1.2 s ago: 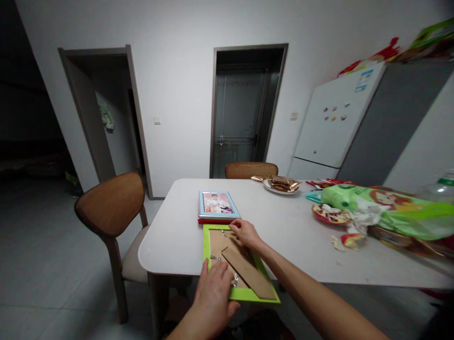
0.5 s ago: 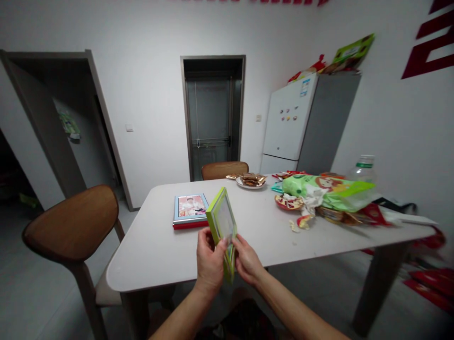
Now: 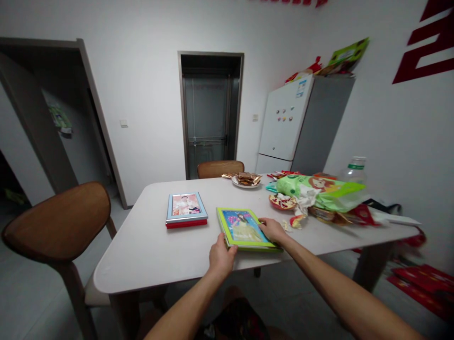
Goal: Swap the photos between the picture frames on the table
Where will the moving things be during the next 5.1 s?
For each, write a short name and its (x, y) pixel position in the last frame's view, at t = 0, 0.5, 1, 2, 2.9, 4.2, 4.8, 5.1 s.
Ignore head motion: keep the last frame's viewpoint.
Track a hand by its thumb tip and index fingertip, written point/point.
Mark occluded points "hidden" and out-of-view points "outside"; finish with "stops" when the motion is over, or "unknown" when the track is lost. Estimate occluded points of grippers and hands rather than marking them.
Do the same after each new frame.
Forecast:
light blue picture frame: (187, 207) (187, 207) (182, 215) (197, 259) (195, 262) (192, 262) stops
left hand: (234, 247)/(228, 235) (213, 242)/(207, 231) (178, 226)/(178, 225) (190, 291)/(192, 266) (169, 278)/(170, 257) stops
right hand: (261, 224)/(257, 219) (224, 217)/(224, 212) (185, 233)/(184, 228) (214, 254)/(212, 236) (202, 245)/(200, 246) (175, 260)/(176, 260) (194, 284)/(189, 284) (192, 276)/(186, 262)

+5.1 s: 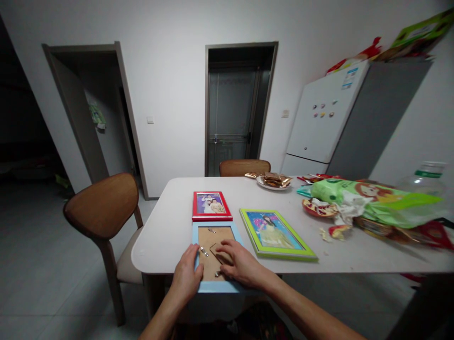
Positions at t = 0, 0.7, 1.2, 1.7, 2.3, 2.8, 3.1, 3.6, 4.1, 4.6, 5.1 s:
brown backing board with stand: (219, 253) (189, 241) (169, 252) stops
pink portrait photo with cream back: hidden hidden (221, 252) (221, 243) (188, 246) (191, 250) (191, 249) (191, 230) (228, 247) (220, 251) (221, 249)
left hand: (198, 264)/(198, 245) (172, 241)/(174, 239) (154, 250)/(152, 241) (233, 272)/(228, 243) (173, 254)/(171, 240) (179, 265)/(178, 251) (188, 271)/(187, 254) (187, 239)/(190, 233) (210, 268)/(207, 248) (216, 277)/(217, 263) (165, 283)/(168, 255)
right hand: (222, 269)/(215, 255) (212, 243)/(209, 233) (242, 248)/(239, 237) (236, 237)/(239, 218) (242, 242)/(240, 233) (236, 244)/(234, 237) (211, 246)/(208, 233) (209, 230)/(210, 222) (241, 236)/(233, 227) (232, 242)/(234, 238) (196, 258)/(195, 244)

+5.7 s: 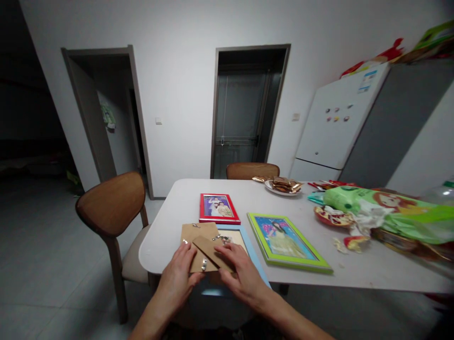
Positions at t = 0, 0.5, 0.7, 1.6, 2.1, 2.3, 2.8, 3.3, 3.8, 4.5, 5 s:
brown backing board with stand: (201, 248) (232, 255) (231, 254) (230, 254) (229, 254) (228, 253) (226, 253) (225, 253) (227, 254) (227, 254) (229, 251)
left hand: (198, 273)/(199, 250) (231, 286)/(227, 261) (231, 285)/(225, 260) (231, 298)/(226, 274) (231, 298)/(225, 272) (230, 298)/(225, 273) (229, 299)/(225, 269) (227, 299)/(224, 272) (227, 298)/(222, 282) (223, 295)/(222, 270) (223, 290)/(225, 278)
right hand: (224, 271)/(214, 250) (256, 280)/(245, 262) (255, 281)/(243, 261) (243, 246)/(242, 249) (236, 241)/(231, 239) (224, 235)/(222, 235) (219, 228)/(219, 229) (212, 244)/(211, 248) (211, 252)/(209, 257) (232, 282)/(226, 283) (258, 248)/(252, 238)

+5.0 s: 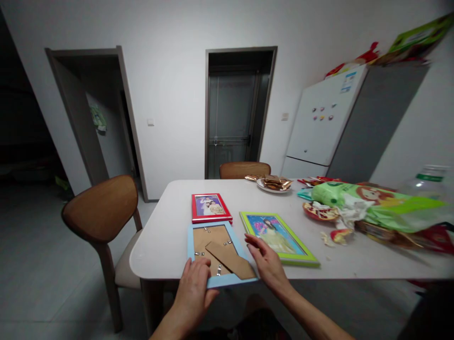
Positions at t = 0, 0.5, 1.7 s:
light blue picture frame: (219, 252) (235, 239) hidden
left hand: (215, 291)/(216, 279) (232, 272)/(227, 268) (230, 243)/(224, 231)
right hand: (248, 246)/(242, 237) (231, 252)/(218, 256) unknown

